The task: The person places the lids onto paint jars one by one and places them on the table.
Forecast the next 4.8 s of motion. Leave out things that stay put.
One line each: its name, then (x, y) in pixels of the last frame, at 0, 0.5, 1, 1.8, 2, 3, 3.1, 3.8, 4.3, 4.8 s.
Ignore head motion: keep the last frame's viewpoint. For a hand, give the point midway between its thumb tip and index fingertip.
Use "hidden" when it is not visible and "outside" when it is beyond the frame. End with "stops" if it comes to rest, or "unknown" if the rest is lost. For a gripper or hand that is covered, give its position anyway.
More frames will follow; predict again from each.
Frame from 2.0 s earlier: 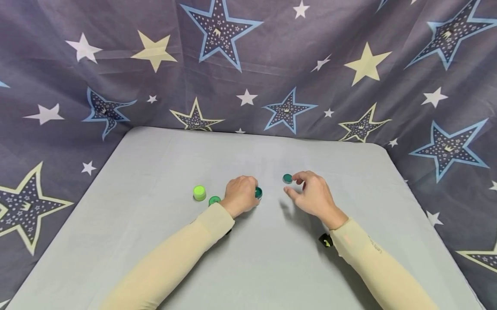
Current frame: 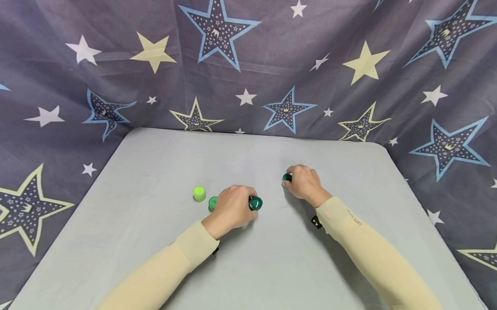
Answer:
dark green paint jar: (255, 203) (254, 205) (252, 207) (251, 208) (251, 209) (249, 212) (249, 213) (250, 216) stops
dark green jar lid: (287, 177) (287, 177) (287, 180) (282, 190) (281, 192) (273, 203) (271, 204) (265, 211) (260, 214) (259, 216)
left hand: (249, 208) (248, 209) (247, 210) (247, 212) (247, 213) (245, 215) (244, 216) (243, 221) stops
right hand: (279, 176) (279, 178) (279, 179) (274, 190) (273, 192) (264, 205) (263, 206) (256, 213) (252, 217) (251, 218)

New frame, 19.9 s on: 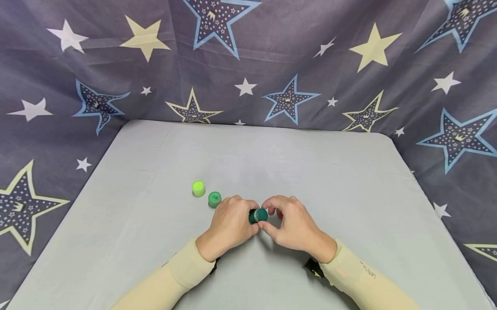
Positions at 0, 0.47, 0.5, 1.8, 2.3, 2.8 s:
dark green paint jar: (252, 216) (253, 216) (253, 216) (252, 214) (250, 211) (241, 208)
dark green jar lid: (262, 214) (261, 214) (261, 214) (260, 213) (258, 211) (246, 207)
left hand: (253, 220) (252, 220) (251, 220) (251, 219) (250, 215) (240, 211)
right hand: (255, 218) (254, 218) (254, 218) (259, 211) (264, 207) (269, 206)

